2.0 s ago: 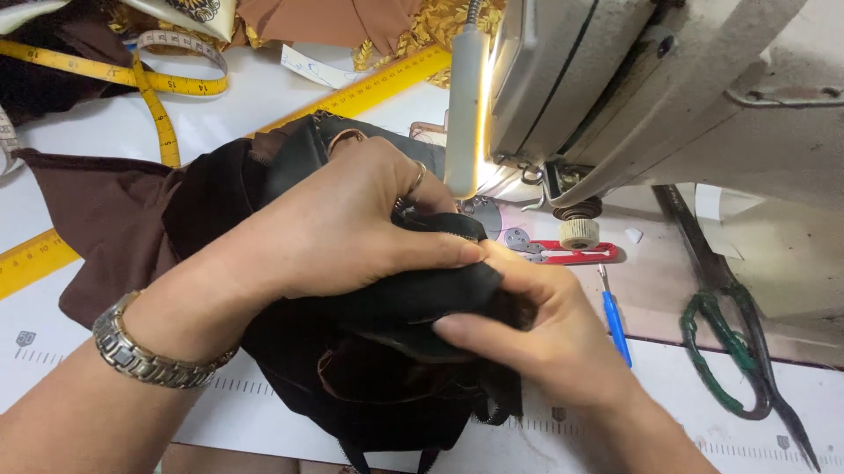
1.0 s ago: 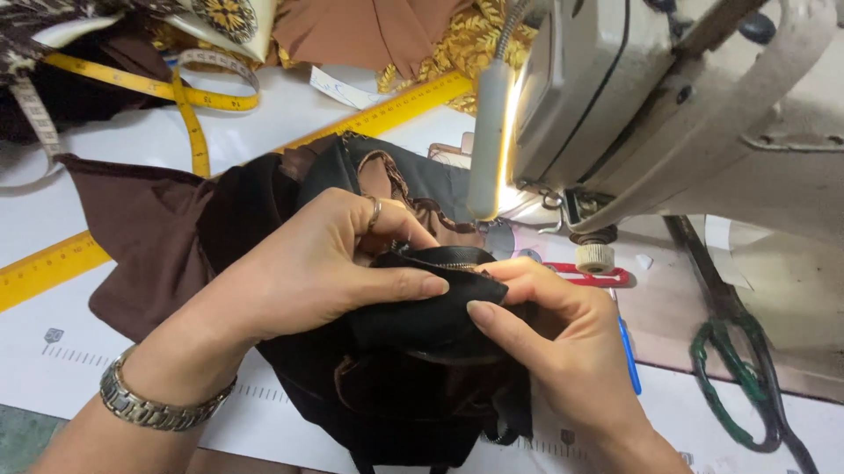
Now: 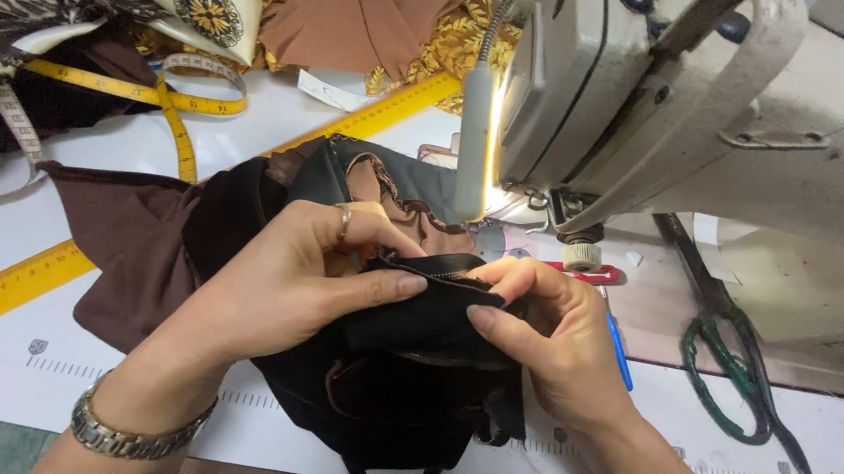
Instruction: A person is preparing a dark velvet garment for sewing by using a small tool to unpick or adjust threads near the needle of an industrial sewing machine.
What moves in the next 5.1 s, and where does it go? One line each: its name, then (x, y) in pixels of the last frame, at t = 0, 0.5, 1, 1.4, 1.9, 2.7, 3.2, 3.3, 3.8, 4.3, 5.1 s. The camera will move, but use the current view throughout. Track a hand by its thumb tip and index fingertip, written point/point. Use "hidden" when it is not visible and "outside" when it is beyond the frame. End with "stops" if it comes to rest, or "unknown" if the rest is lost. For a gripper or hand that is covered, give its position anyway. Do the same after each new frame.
dark brown velvet garment with black lining and zipper: (340, 323) (344, 320) (341, 324) (341, 294) (343, 282) (328, 289) (323, 287) (321, 286) (318, 285) (319, 286) (321, 293)
left hand: (420, 287)/(428, 273) (423, 289)/(433, 276) (425, 288)/(434, 272) (453, 242)/(456, 237) (434, 253)/(447, 238) (427, 247)/(428, 235) (415, 241)/(419, 230) (411, 241)/(416, 226) (405, 241)/(413, 225) (409, 239)/(414, 225) (417, 241)/(436, 242)
right hand: (473, 313)/(493, 322) (476, 311)/(508, 319) (481, 302)/(506, 300) (492, 276)/(507, 264) (482, 280)/(496, 258) (486, 288)/(491, 279) (490, 289)/(495, 277) (486, 290)/(493, 276) (482, 294)/(489, 285) (478, 289)/(485, 280) (476, 288)/(479, 285)

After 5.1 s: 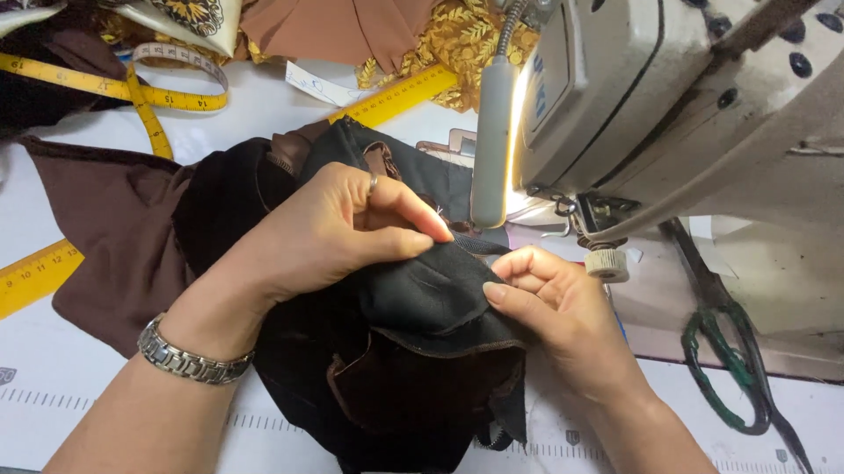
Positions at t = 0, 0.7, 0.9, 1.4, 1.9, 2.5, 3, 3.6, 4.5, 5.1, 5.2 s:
dark brown velvet garment with black lining and zipper: (327, 300) (329, 300) (329, 301) (331, 301) (332, 317) (334, 316) (334, 318) (331, 301) stops
left hand: (430, 244)/(449, 244) (433, 244)/(428, 228) (432, 243)/(427, 226) (422, 243)/(431, 207) (390, 258)/(472, 269) (427, 263)/(454, 274) (479, 301)/(472, 286) (465, 279)/(465, 282) (474, 281)/(477, 279) stops

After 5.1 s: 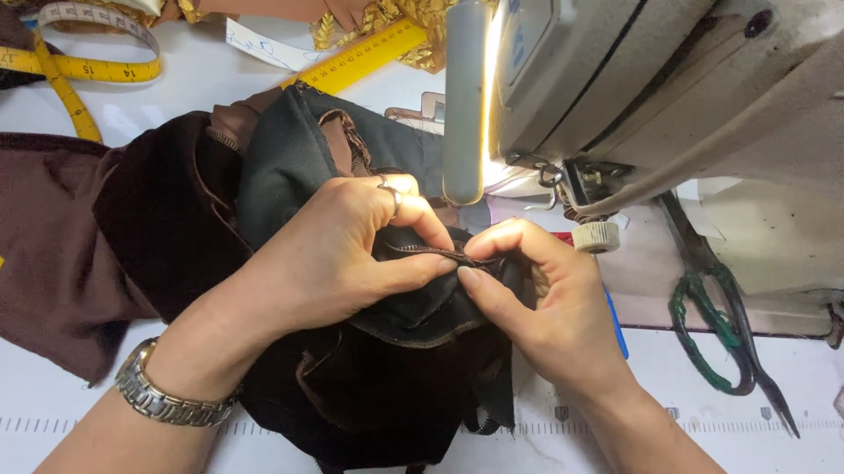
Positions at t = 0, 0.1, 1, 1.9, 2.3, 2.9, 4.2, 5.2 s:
left hand: (453, 265)/(450, 262) (454, 267)/(452, 261) (426, 237)/(432, 206) (408, 214)/(401, 205) (421, 232)/(409, 201) (421, 232)/(417, 208) (445, 233)/(427, 236) (405, 208)/(394, 197)
right hand: (465, 272)/(472, 263) (468, 270)/(470, 266) (463, 268)/(460, 260) (450, 277)/(450, 254) (496, 234)/(483, 262) (496, 261)/(501, 274) (450, 258)/(448, 257) (472, 259)/(476, 266)

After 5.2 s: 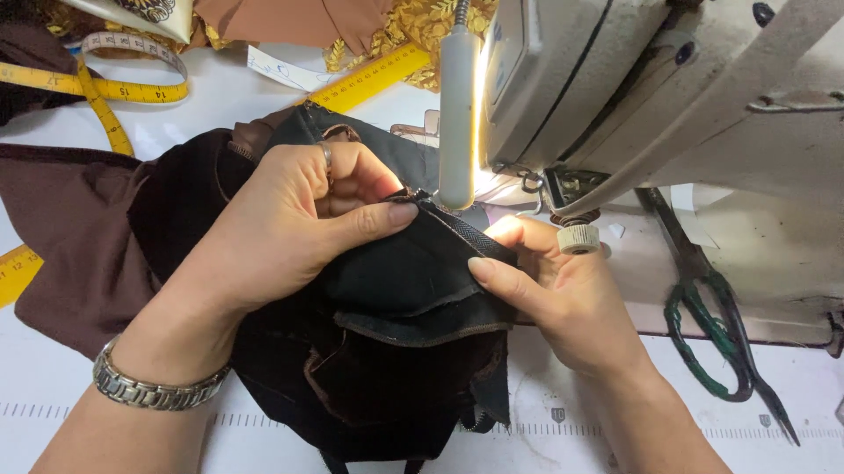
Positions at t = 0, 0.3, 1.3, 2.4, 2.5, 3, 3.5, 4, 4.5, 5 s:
dark brown velvet garment with black lining and zipper: (310, 296) (309, 290) (312, 295) (313, 283) (312, 283) (311, 285) (313, 284) (313, 285) (310, 281) (339, 271)
left hand: (412, 215)/(402, 205) (406, 215)/(393, 215) (467, 268)/(429, 284) (468, 261)/(445, 278) (466, 261)/(457, 271) (460, 257)/(451, 264) (457, 256)/(430, 277) (461, 255)/(438, 277) (463, 256)/(442, 274) (436, 250)/(436, 267)
right hand: (474, 262)/(478, 269) (459, 265)/(463, 274) (453, 267)/(463, 277) (476, 241)/(480, 242) (485, 239)/(479, 235) (481, 260)/(479, 251) (466, 267)/(480, 270) (474, 260)/(486, 267) (472, 260)/(490, 261) (686, 217)/(663, 220)

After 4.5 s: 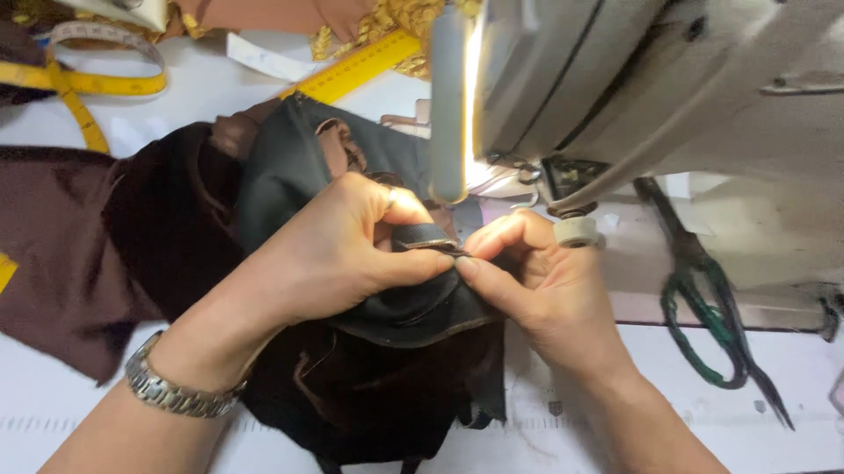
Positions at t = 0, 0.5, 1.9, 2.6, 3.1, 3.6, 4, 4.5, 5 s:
dark brown velvet garment with black lining and zipper: (293, 290) (324, 277) (287, 294) (294, 283) (289, 276) stops
small white tailor's chalk piece: (611, 219) hidden (462, 282) (468, 249) (481, 246) (470, 252) (469, 253) (465, 254) (464, 259)
left hand: (453, 259)/(432, 278) (427, 252)/(427, 270) (442, 258)/(426, 281) (450, 244)/(448, 253) (453, 245)/(463, 245) (454, 250)/(469, 255) (452, 250)/(471, 255) (453, 253)/(472, 256) (453, 260)/(458, 269)
right hand: (464, 263)/(482, 264) (683, 212)/(659, 215) (469, 287)/(474, 280) (472, 260)/(477, 261) (490, 254)/(492, 263) (477, 261)/(487, 273) (474, 261)/(485, 272) (469, 260)/(480, 278) (467, 262)/(482, 282)

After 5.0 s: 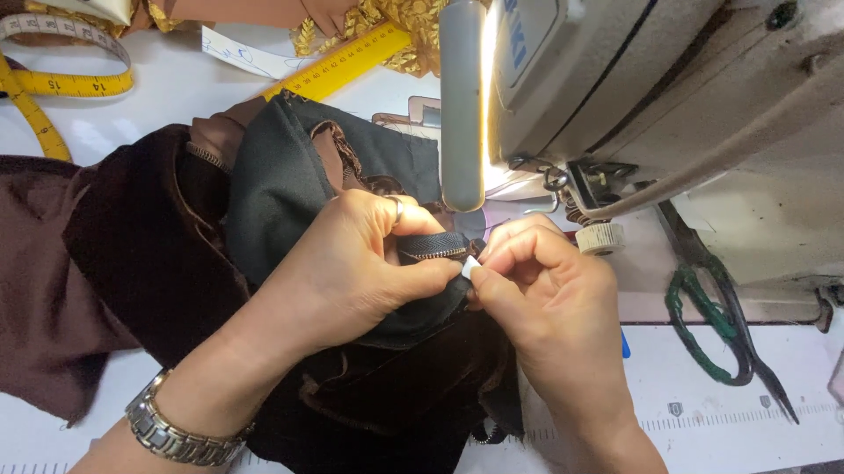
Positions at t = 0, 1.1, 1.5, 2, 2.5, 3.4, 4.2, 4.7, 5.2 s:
dark brown velvet garment with black lining and zipper: (274, 292) (273, 292) (274, 292) (274, 294) (275, 291) (274, 293) (273, 293) (277, 315) (282, 306)
small white tailor's chalk piece: (470, 267) (469, 266) (464, 272) (465, 272) (453, 285) (447, 289) (559, 238) hidden hidden
left hand: (457, 268)/(462, 276) (453, 264)/(442, 283) (450, 260)/(399, 278) (449, 258)/(404, 278) (447, 253)/(382, 263) (441, 248)/(379, 258) (399, 187)/(423, 214) (431, 265)/(452, 245) (421, 222)/(416, 224)
right hand: (470, 268)/(488, 290) (472, 268)/(489, 291) (466, 274)/(484, 295) (468, 275)/(485, 298) (458, 290)/(480, 306) (452, 293)/(471, 308) (566, 246)/(570, 251) (459, 303)/(457, 239) (470, 260)/(466, 244)

